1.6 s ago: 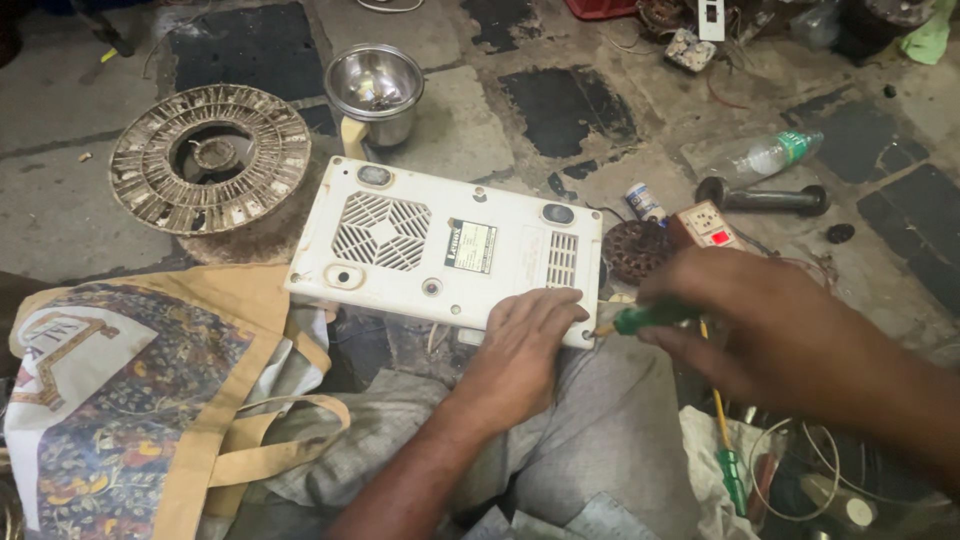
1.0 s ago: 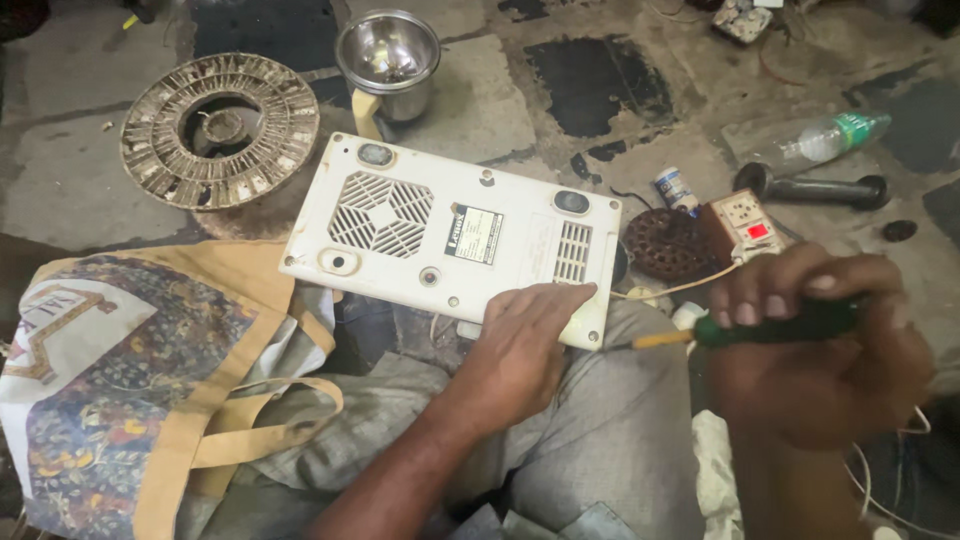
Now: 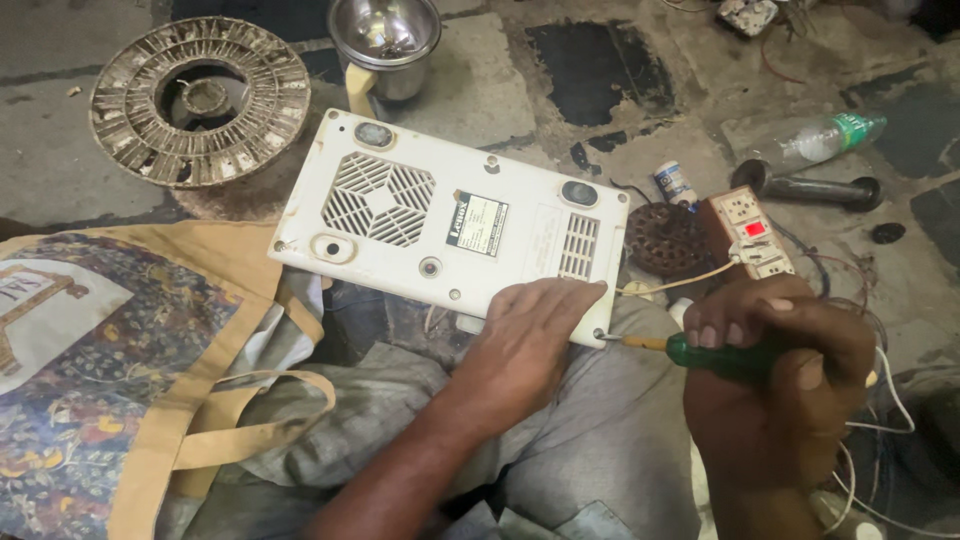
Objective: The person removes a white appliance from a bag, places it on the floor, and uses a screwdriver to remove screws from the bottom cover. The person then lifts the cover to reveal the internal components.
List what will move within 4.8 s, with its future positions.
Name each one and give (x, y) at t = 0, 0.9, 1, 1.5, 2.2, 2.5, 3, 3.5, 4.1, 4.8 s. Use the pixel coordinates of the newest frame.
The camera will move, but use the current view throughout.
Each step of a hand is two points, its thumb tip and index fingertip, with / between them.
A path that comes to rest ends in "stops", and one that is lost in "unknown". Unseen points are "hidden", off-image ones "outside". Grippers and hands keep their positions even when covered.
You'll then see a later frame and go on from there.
green-handled screwdriver with yellow shaft: (698, 351) (669, 337) (683, 340) (681, 341) (657, 320) (642, 332) (660, 320) (673, 331) (692, 336) (675, 326)
left hand: (550, 340)/(598, 282) (554, 342)/(597, 281) (556, 344)/(599, 281) (554, 340)/(597, 285) (552, 341)/(597, 287) (554, 342)/(597, 298) (555, 343)/(597, 300) (555, 342)/(596, 296) (559, 349)/(609, 316) (558, 354)/(615, 322)
right hand: (810, 371)/(775, 335) (784, 309)/(706, 334) (791, 312)/(708, 333) (748, 289)/(661, 336) (699, 264)/(665, 277) (652, 363)/(637, 316) (675, 353)/(671, 321) (685, 367)/(683, 326) (704, 351)/(707, 315) (682, 348)/(690, 314)

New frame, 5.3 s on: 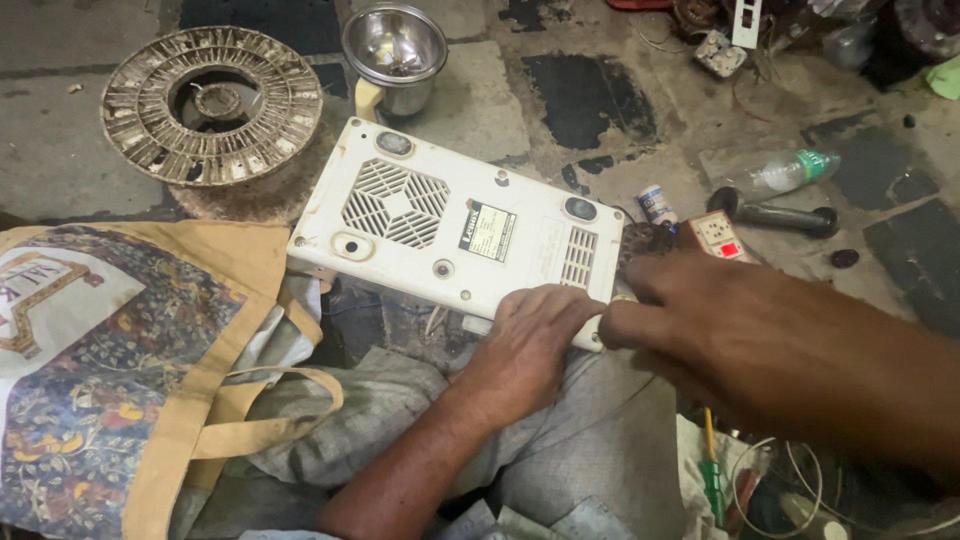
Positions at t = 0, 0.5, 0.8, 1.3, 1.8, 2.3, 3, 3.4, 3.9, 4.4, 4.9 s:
white appliance with vented base: (458, 233) (456, 232) (456, 231) (458, 232) (458, 232) (458, 232) (455, 233) (455, 269) (454, 273) (451, 275) (445, 277)
green-handled screwdriver with yellow shaft: (633, 322) (628, 322) (648, 327) (667, 316) (666, 313) (641, 330) (751, 261) (760, 281) (716, 308) (673, 320) (681, 300)
left hand: (550, 345)/(598, 304) (551, 348)/(595, 305) (552, 349)/(597, 305) (553, 356)/(604, 326) (558, 353)/(612, 323) (554, 354)/(602, 312) (588, 366)/(598, 334) (559, 424)/(553, 398) (596, 344)/(619, 286) (594, 346)/(611, 290) (592, 351)/(603, 289)
right hand: (638, 365)/(615, 333) (632, 370)/(616, 325) (671, 367)/(658, 328) (677, 346)/(703, 303) (659, 345)/(699, 295) (640, 367)/(653, 332) (769, 283)/(767, 247) (801, 295)/(822, 262) (740, 326)/(753, 299) (701, 375)/(695, 340) (673, 314)/(683, 287)

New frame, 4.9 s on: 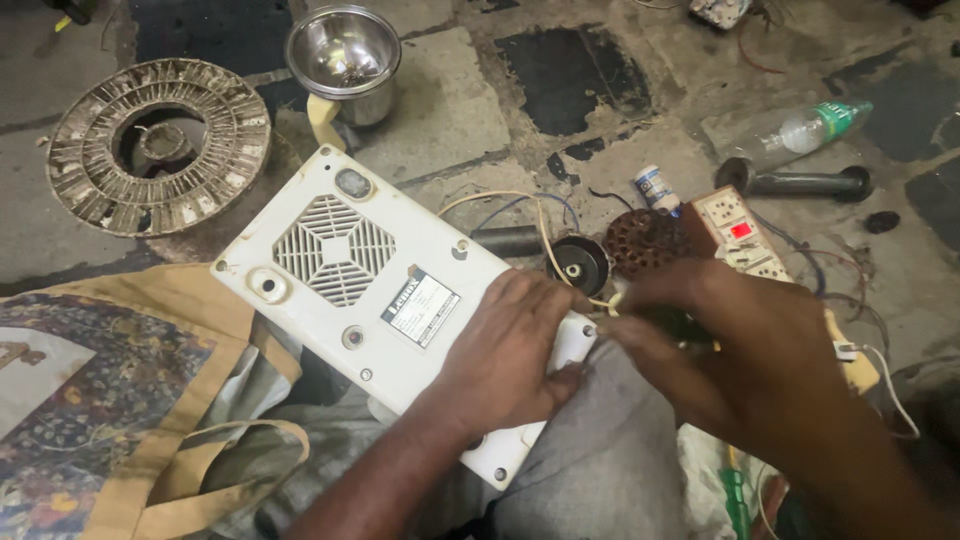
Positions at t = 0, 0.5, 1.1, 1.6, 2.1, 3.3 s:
green-handled screwdriver with yellow shaft: (657, 322) (686, 362) (676, 344) (721, 329) (685, 322) (698, 303)
right hand: (648, 340)/(659, 307) (773, 361)/(665, 363) (838, 327)/(721, 340) (903, 353)/(782, 333) (822, 316)/(743, 316) (845, 274)/(755, 283)

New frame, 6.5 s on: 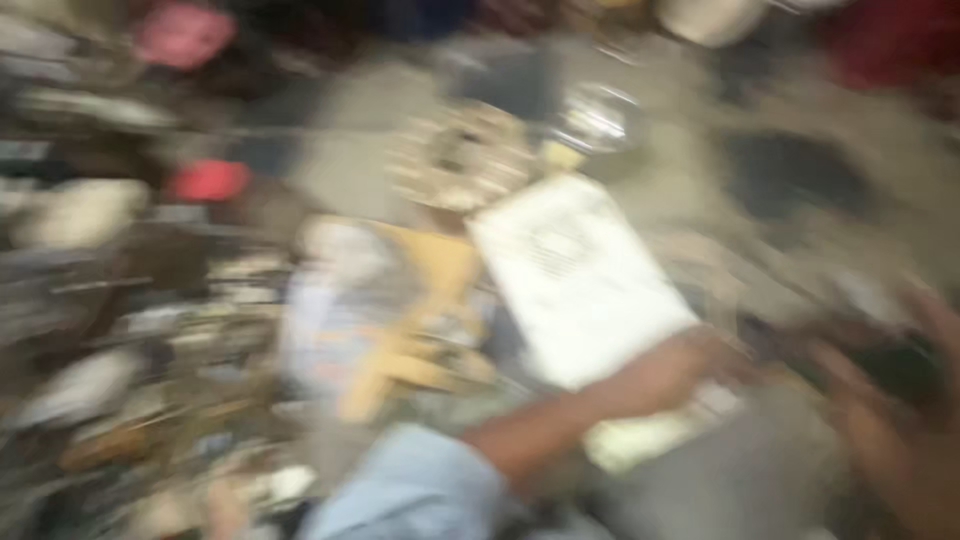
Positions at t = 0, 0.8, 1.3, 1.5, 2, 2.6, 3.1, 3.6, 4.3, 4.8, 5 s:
green-handled screwdriver with yellow shaft: hidden (855, 412) (839, 437) (821, 411) (796, 407) (800, 401) (791, 403) (807, 406) (801, 417) (815, 412) (822, 409)
left hand: (718, 381)/(762, 377) (692, 402)/(749, 366) (697, 403)/(748, 364) (698, 407)/(747, 369) (699, 407)/(748, 367) (702, 404)/(749, 367) stops

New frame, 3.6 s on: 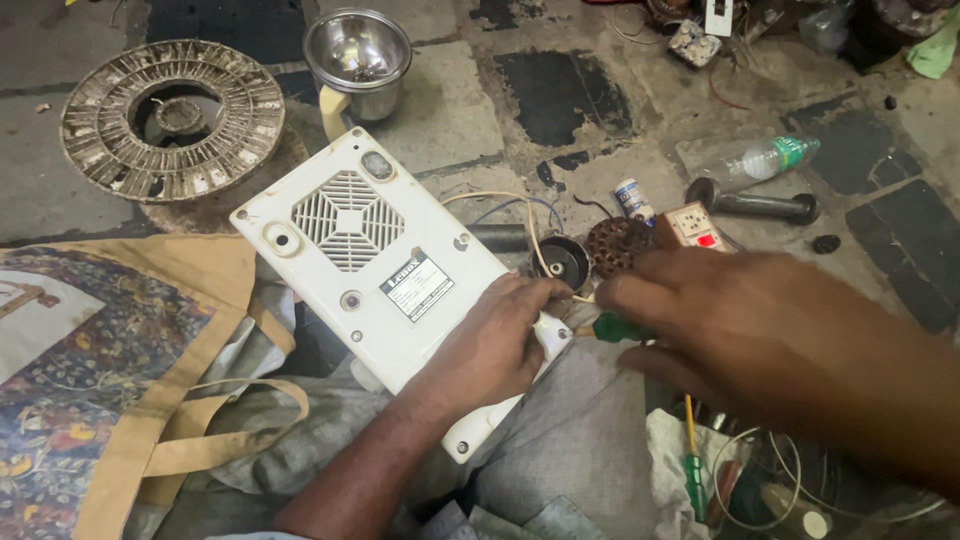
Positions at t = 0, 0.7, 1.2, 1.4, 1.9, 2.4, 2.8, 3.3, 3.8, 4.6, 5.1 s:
white appliance with vented base: (401, 287) (402, 286) (404, 286) (404, 286) (419, 283) (441, 266) (445, 290) (408, 242) (381, 244) (376, 250) (375, 252)
green-handled screwdriver with yellow shaft: (617, 327) (612, 332) (622, 326) (626, 319) (689, 297) (600, 318) (532, 289) (412, 237) (221, 155) (186, 169) (266, 177)
left hand: (530, 342)/(561, 292) (531, 339)/(562, 290) (530, 338)/(561, 292) (529, 335)/(563, 288) (403, 221)/(389, 163) (281, 212)/(274, 216) (300, 361)/(283, 354) (298, 292)/(249, 271) (312, 251)/(242, 212) (314, 254)/(252, 217) (317, 253)/(252, 216)
right hand: (625, 371)/(604, 323) (652, 369)/(621, 324) (655, 365)/(613, 300) (660, 350)/(616, 289) (667, 320)/(655, 274) (558, 317)/(573, 279) (570, 251)/(576, 233) (576, 103)/(587, 73) (245, 74)/(241, 74) (190, 47)/(226, 104) (338, 62)/(307, 130)

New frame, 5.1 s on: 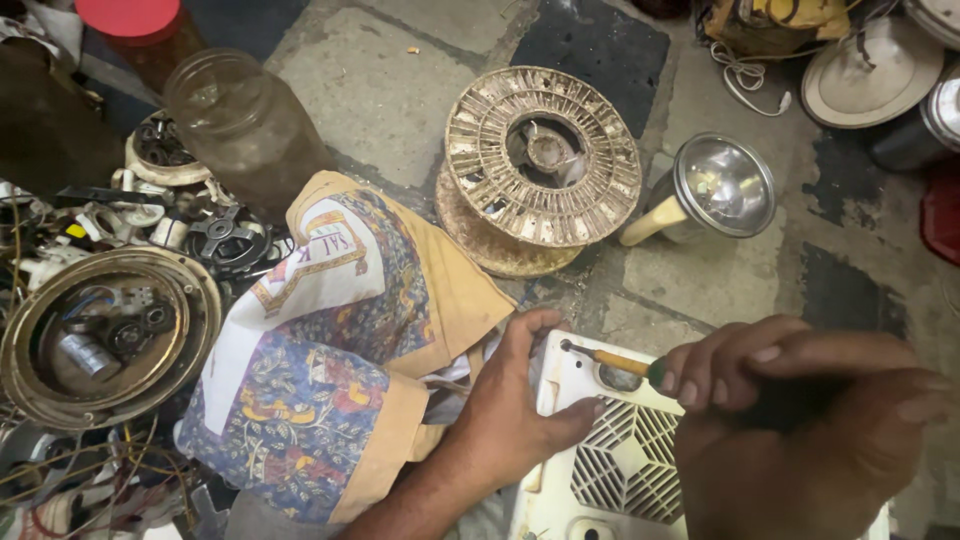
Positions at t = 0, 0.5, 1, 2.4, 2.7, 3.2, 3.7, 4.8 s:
white appliance with vented base: (667, 472) (698, 468) (701, 483) stops
green-handled screwdriver with yellow shaft: (672, 376) (624, 349) (647, 335) (631, 340) (618, 364) (632, 352) (634, 347) (653, 374)
left hand: (594, 411)/(549, 317) (588, 392)/(547, 310) (594, 401)/(556, 317) (593, 403)/(555, 319) (592, 404)/(555, 321) (592, 404)/(554, 319) (590, 403)/(555, 322) (583, 397)/(553, 325)
right hand: (941, 401)/(781, 389) (761, 280)/(660, 327) (793, 244)/(654, 301) (627, 376)/(607, 304) (607, 397)/(584, 318) (630, 393)/(619, 317) (630, 379)/(620, 294) (684, 419)/(643, 349)

